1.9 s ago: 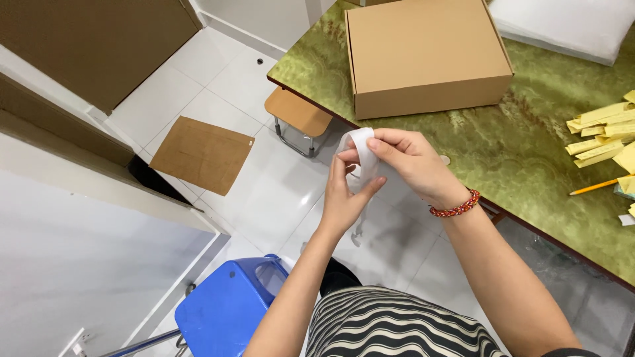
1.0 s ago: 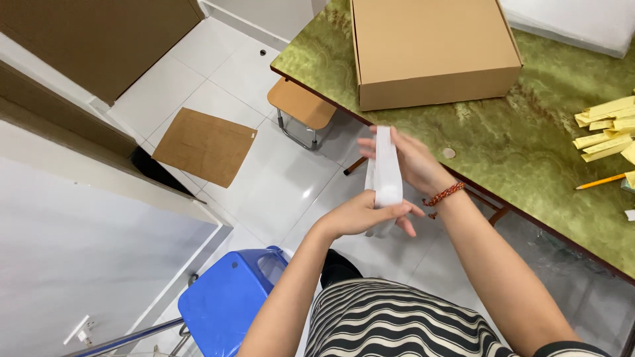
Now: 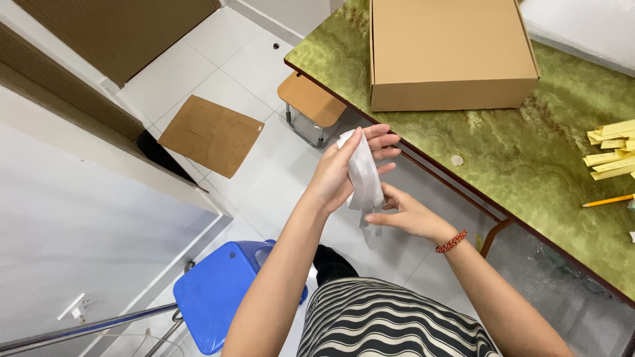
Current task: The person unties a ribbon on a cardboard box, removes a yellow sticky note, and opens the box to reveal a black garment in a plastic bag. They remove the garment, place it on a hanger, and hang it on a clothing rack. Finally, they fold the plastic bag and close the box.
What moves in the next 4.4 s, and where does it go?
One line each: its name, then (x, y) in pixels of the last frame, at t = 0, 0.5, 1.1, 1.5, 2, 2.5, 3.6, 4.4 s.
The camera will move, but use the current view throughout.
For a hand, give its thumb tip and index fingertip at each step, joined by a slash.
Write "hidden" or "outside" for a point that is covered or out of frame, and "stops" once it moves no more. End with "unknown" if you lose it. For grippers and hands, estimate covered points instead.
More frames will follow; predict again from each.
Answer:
white ribbon: (363, 177) (356, 175) (394, 174) (448, 173) (475, 163) (582, 209) outside hidden
left hand: (360, 128)/(387, 127) (328, 110)/(353, 103) (359, 161)/(396, 159) (446, 205)/(458, 208) (471, 159)/(454, 163) (620, 148)/(614, 161) outside (415, 135)/(416, 133)
right hand: (363, 225)/(360, 192) (369, 234)/(367, 230) (393, 176)/(379, 148) (462, 133)/(459, 111) (527, 166)/(518, 167) (552, 239)/(559, 237) outside (520, 102)/(523, 95)

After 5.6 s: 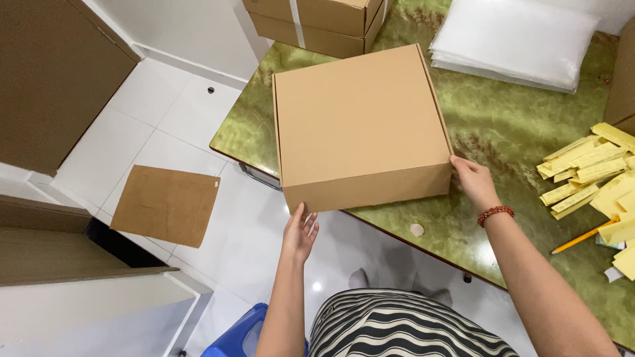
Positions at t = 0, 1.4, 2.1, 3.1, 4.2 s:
brown cardboard box with hinged lid: (361, 129) (348, 90) stops
clear plastic zip bag: hidden (352, 119) (354, 108) (350, 84) (343, 173)
black garment: hidden (346, 102) (343, 99) (343, 88) (337, 109)
left hand: (303, 204)/(303, 210) (342, 82)/(326, 61) (298, 147)/(294, 107) (271, 79)/(251, 71) (276, 223)/(279, 223)
right hand: (446, 158)/(449, 157) (426, 123)/(420, 107) (417, 123)/(416, 110) (422, 56)/(422, 60) (430, 243)/(426, 249)

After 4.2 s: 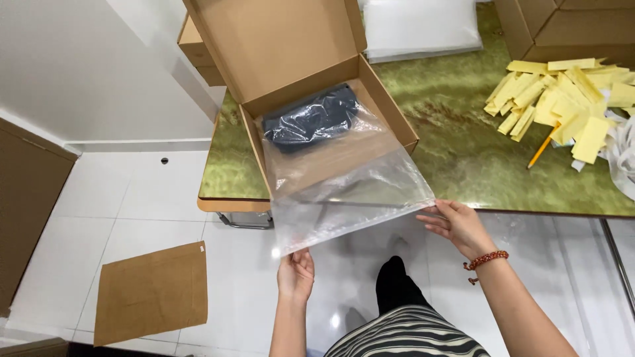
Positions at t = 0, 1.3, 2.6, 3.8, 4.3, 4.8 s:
clear plastic zip bag: (337, 174) (340, 168) (341, 165) (342, 174) (344, 172) (349, 169)
left hand: (291, 246)/(295, 245) (319, 230)/(319, 246) (416, 204)/(417, 194) (378, 213)/(384, 206) (365, 210)/(385, 211) (332, 227)/(332, 222)
right hand: (436, 201)/(435, 208) (441, 195)/(436, 197) (439, 190)/(435, 193) (441, 192)/(435, 194) (442, 181)/(438, 185) (450, 177)/(447, 183)

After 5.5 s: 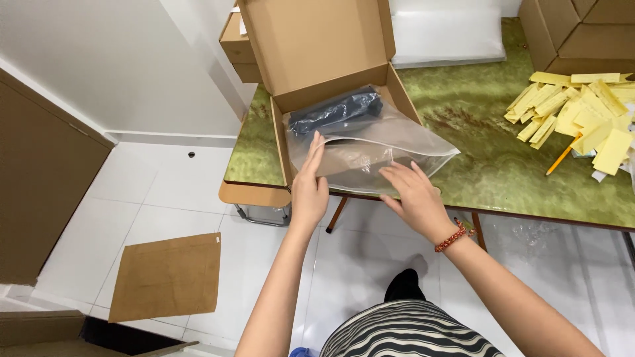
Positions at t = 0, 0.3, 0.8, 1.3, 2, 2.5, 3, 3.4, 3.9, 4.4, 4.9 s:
clear plastic zip bag: (362, 147) (362, 146) (370, 151) (386, 186) (381, 169) (389, 163) (386, 149) (372, 151) (373, 144) (375, 154) (340, 141)
black garment: (335, 113) (335, 113) (335, 113) (344, 120) (341, 105) (349, 102) (380, 120) (382, 128) (359, 122) (366, 120) (403, 120)
left hand: (319, 181)/(322, 139) (326, 184)/(322, 134) (329, 191)/(336, 139) (319, 129)/(316, 103) (297, 120)/(285, 123) (285, 103)/(286, 114) (258, 106)/(260, 109) (237, 131)/(241, 135) (267, 49)/(269, 54) (292, 31)/(294, 36) (233, 36)/(236, 38)
right hand: (382, 197)/(381, 171) (379, 189)/(379, 188) (351, 160)/(357, 139) (356, 120)/(363, 138) (350, 100)/(355, 112) (366, 93)/(360, 104) (389, 106)/(390, 116) (379, 126)/(384, 131) (353, 132)/(341, 118) (360, 133)/(361, 133) (402, 109)/(405, 113)

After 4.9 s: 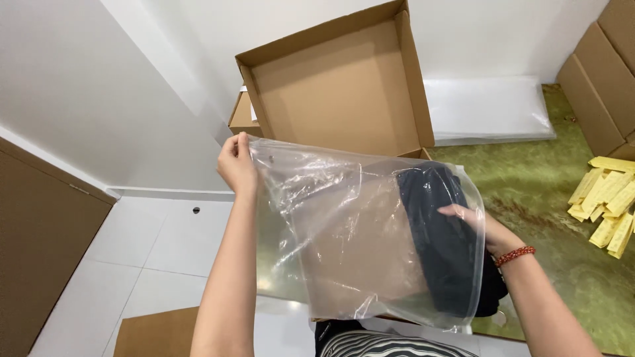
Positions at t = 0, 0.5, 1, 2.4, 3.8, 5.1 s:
clear plastic zip bag: (365, 233) (370, 235) (360, 244) (334, 230) stops
black garment: (451, 238) (478, 229) (487, 226) (468, 309) outside outside
left hand: (244, 136)/(247, 136) (238, 174)/(242, 175) (229, 199)/(236, 201) (401, 313)/(403, 288) outside outside
right hand: (442, 209)/(443, 208) (455, 206)/(465, 192) (475, 199)/(478, 189) (485, 279)/(520, 280) outside outside

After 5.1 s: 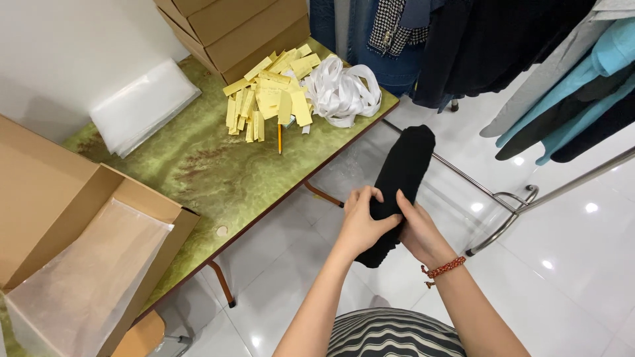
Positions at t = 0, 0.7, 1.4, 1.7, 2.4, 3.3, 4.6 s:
black garment: (395, 193) (386, 207) (394, 217) (398, 224) (394, 226) (389, 231) (413, 210)
left hand: (397, 218)/(381, 203) (387, 205)/(365, 177) (390, 190)/(383, 194) (399, 213)/(388, 206) (385, 204)/(392, 209) (398, 206)/(394, 199) (408, 207)/(390, 169)
right hand: (397, 191)/(388, 190) (406, 201)/(395, 195) (409, 195)/(379, 200) (419, 197)/(390, 201) (404, 196)/(388, 199) (404, 195)/(399, 185) (430, 205)/(433, 191)

